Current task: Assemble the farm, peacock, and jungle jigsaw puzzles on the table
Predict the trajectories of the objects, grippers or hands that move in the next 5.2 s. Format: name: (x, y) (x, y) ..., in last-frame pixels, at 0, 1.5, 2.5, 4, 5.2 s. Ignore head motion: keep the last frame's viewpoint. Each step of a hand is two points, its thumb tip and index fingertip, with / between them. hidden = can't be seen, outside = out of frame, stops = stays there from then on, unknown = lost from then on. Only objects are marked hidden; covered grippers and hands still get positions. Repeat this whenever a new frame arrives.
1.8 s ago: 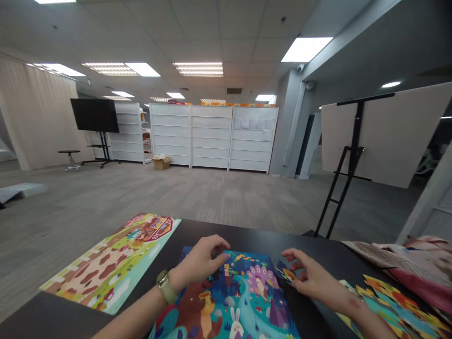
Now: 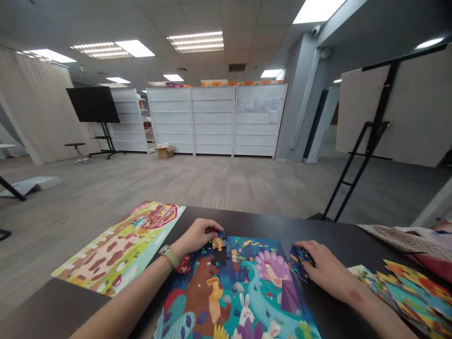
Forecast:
dark blue puzzle piece: (299, 253) (279, 260) (257, 265) (206, 243) (207, 250)
dark blue patterned puzzle piece: (300, 271) hidden (300, 262) (274, 248) (219, 256)
left hand: (217, 233)/(223, 232) (221, 246)/(228, 243) (251, 276)/(267, 265) (200, 242)/(209, 248) (211, 264)/(220, 251)
right hand: (306, 261)/(294, 246) (283, 254)/(279, 248) (300, 263)/(295, 261) (271, 251)/(270, 246) (226, 253)/(226, 257)

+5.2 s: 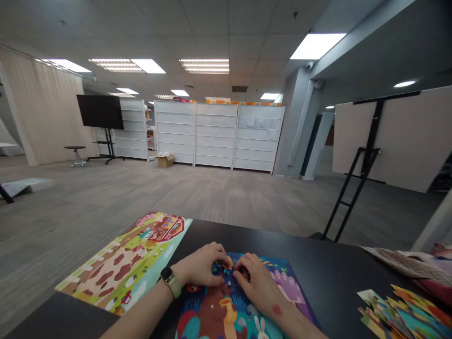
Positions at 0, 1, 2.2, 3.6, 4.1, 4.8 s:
blue peacock jigsaw puzzle: (239, 303) (239, 303) (229, 276) hidden (195, 266) (195, 266)
pile of jungle puzzle pieces: (406, 315) (406, 315) hidden outside (361, 314) outside
left hand: (222, 284)/(231, 270) (224, 276)/(230, 276) (165, 295)/(168, 268) unknown
right hand: (238, 272)/(237, 277) (237, 286)/(231, 292) (220, 331)/(217, 284) (439, 323)/(423, 297) (384, 311)/(374, 288) (361, 321)/(344, 295)

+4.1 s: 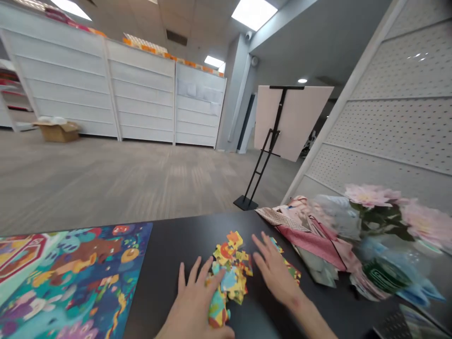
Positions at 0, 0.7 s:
left hand: (228, 329)/(225, 270) (218, 319)/(211, 280)
right hand: (252, 254)/(253, 237) (236, 269)/(232, 251)

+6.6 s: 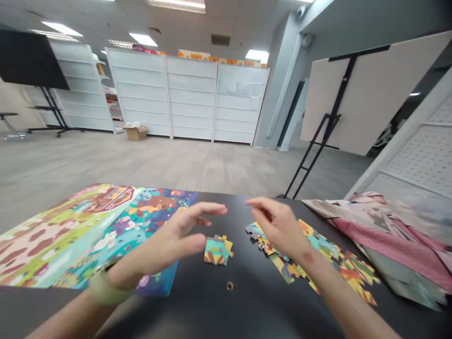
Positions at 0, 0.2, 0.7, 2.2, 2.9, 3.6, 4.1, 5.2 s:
teal corner puzzle piece: (215, 251) (217, 253) (208, 280) (195, 266) (193, 267) (195, 269) (190, 280) (190, 280)
yellow and teal puzzle piece with gray circle: (227, 245) (228, 245) (220, 252) (221, 259) (220, 263) (222, 261) (222, 245) (224, 245)
gray and yellow edge puzzle piece: hidden hidden hidden hidden hidden (257, 230) (252, 227) (206, 263)
left hand: (214, 245)/(224, 215) (215, 272)/(227, 231) (203, 323)/(213, 283) (198, 276)/(205, 244) (194, 290)/(195, 250) (205, 263)/(206, 255) (209, 268)/(219, 245) (201, 283)/(213, 256)
right hand: (252, 211)/(246, 208) (231, 258)/(227, 234) (226, 262)/(225, 245) (228, 264)/(221, 247) (223, 283)/(221, 249) (272, 206)/(264, 210) (256, 239)/(248, 223) (231, 255)/(222, 242)

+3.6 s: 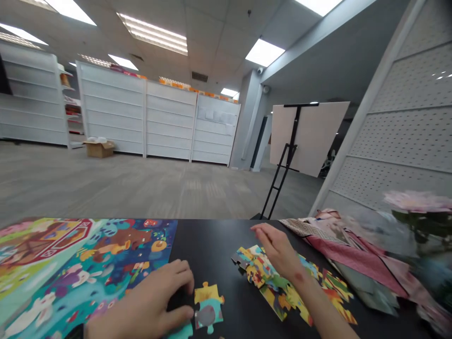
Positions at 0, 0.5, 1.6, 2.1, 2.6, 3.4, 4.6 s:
teal corner puzzle piece: (182, 331) outside outside outside outside (175, 333) (175, 333)
yellow and teal puzzle piece with gray circle: (208, 306) (207, 284) (206, 284) (217, 291) (208, 302) (202, 307) (202, 307)
gray and yellow edge puzzle piece: (244, 258) (238, 256) (188, 316) (188, 317) (185, 316) (177, 312) (177, 312)
left hand: (188, 315)/(189, 302) (194, 321)/(204, 284) outside/(197, 303) outside/(195, 313) outside/(204, 301) outside/(203, 292) outside/(195, 295)
right hand: (256, 230)/(249, 235) (243, 269)/(233, 251) (218, 296)/(206, 280) (232, 299)/(218, 287) (226, 314)/(212, 304) (261, 250)/(257, 249) (222, 278)/(216, 274)

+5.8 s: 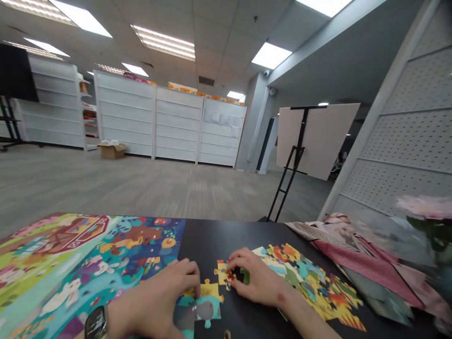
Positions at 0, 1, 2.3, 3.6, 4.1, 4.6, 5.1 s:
green puzzle piece: hidden (249, 276) (242, 255) stops
yellow and olive edge puzzle piece: (281, 304) (281, 304) (281, 304) hidden (237, 310) (212, 288) (192, 297)
left hand: outside/(191, 302) outside/(191, 305) outside/(192, 305) outside/(197, 283) outside/(201, 284) outside/(204, 270) outside/(203, 250)
right hand: (235, 282)/(228, 277) (252, 279)/(245, 265) (270, 259)/(264, 256) unknown

